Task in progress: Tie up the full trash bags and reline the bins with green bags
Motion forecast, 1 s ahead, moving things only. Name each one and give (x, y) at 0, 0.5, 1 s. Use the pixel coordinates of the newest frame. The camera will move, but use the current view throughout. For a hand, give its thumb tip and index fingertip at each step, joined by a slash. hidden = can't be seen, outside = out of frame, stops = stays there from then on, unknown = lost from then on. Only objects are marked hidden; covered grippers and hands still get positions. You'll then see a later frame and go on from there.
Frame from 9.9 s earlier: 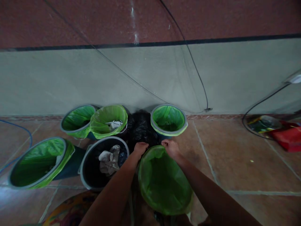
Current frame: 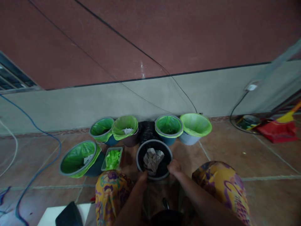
grey bin rim ring: (155, 159) (153, 158) (176, 124)
right hand: (169, 168)/(167, 169) (167, 164)/(167, 166) (182, 134)/(183, 135)

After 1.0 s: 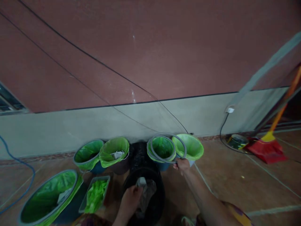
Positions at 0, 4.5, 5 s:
grey bin rim ring: (168, 148) (174, 151) (174, 151)

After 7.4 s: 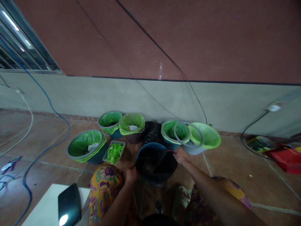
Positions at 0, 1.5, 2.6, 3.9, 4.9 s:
left hand: (134, 167)/(137, 169) (152, 137)/(156, 136) (155, 144)/(156, 145) (151, 148)/(155, 143) (150, 146)/(150, 149)
right hand: (175, 156)/(174, 158) (153, 147)/(152, 139) (151, 137)/(148, 138) (155, 144)/(150, 143) (158, 142)/(156, 143)

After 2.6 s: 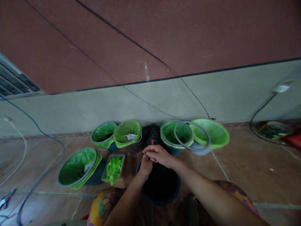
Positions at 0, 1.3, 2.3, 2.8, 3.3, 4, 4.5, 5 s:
left hand: (154, 157)/(155, 158) (151, 162)/(154, 156) (149, 160)/(150, 163) (147, 157)/(147, 160) (152, 158)/(151, 157) (155, 156)/(154, 158) (153, 160)/(151, 160) (150, 161)/(154, 158)
right hand: (146, 153)/(143, 153) (154, 156)/(149, 155) (157, 153)/(156, 154) (155, 152)/(155, 155) (152, 155)/(152, 158) (156, 159)/(153, 159) (156, 162)/(155, 165) (155, 158)/(152, 160)

